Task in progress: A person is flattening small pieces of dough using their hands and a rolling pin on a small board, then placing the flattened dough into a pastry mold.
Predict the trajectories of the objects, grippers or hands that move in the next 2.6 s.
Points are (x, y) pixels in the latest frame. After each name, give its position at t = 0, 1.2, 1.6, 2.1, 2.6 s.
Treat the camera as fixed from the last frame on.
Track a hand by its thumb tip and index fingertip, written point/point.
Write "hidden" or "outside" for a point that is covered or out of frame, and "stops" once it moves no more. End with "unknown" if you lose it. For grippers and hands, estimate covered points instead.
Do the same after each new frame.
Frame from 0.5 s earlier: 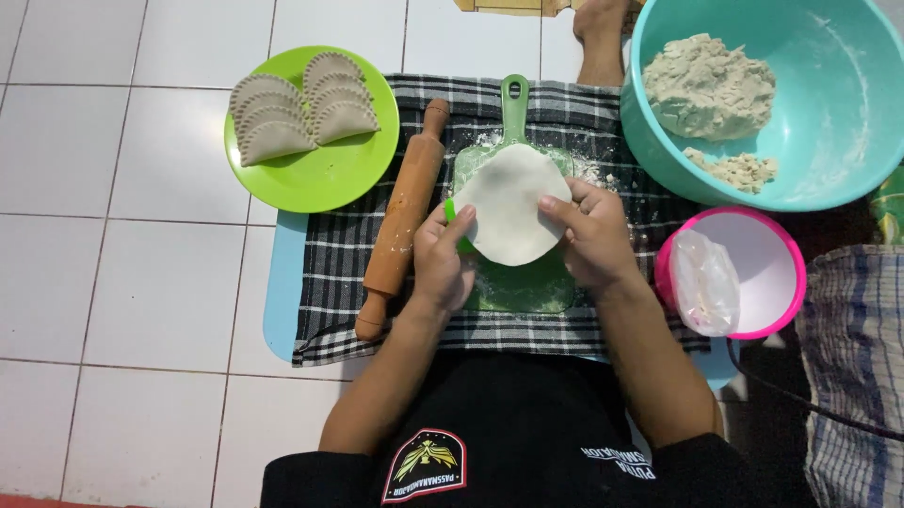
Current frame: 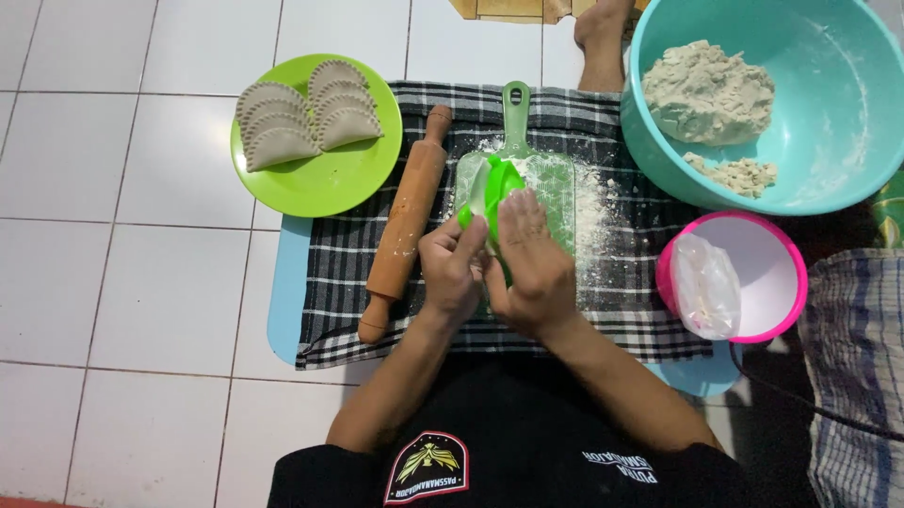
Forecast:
green plastic pastry mold: (496, 196) (524, 213) (545, 223) (542, 208) (529, 203)
flattened round dough sheet: (482, 189) (511, 198) (546, 217) (539, 197) (528, 194)
left hand: (478, 225)/(488, 229) (439, 136)/(511, 181) (544, 202)/(530, 201) (538, 216)/(531, 189) (527, 211)/(518, 180)
right hand: (495, 242)/(498, 197) (509, 258)/(565, 202) (524, 235)/(557, 207) (560, 236)/(560, 202) (543, 237)/(549, 207)

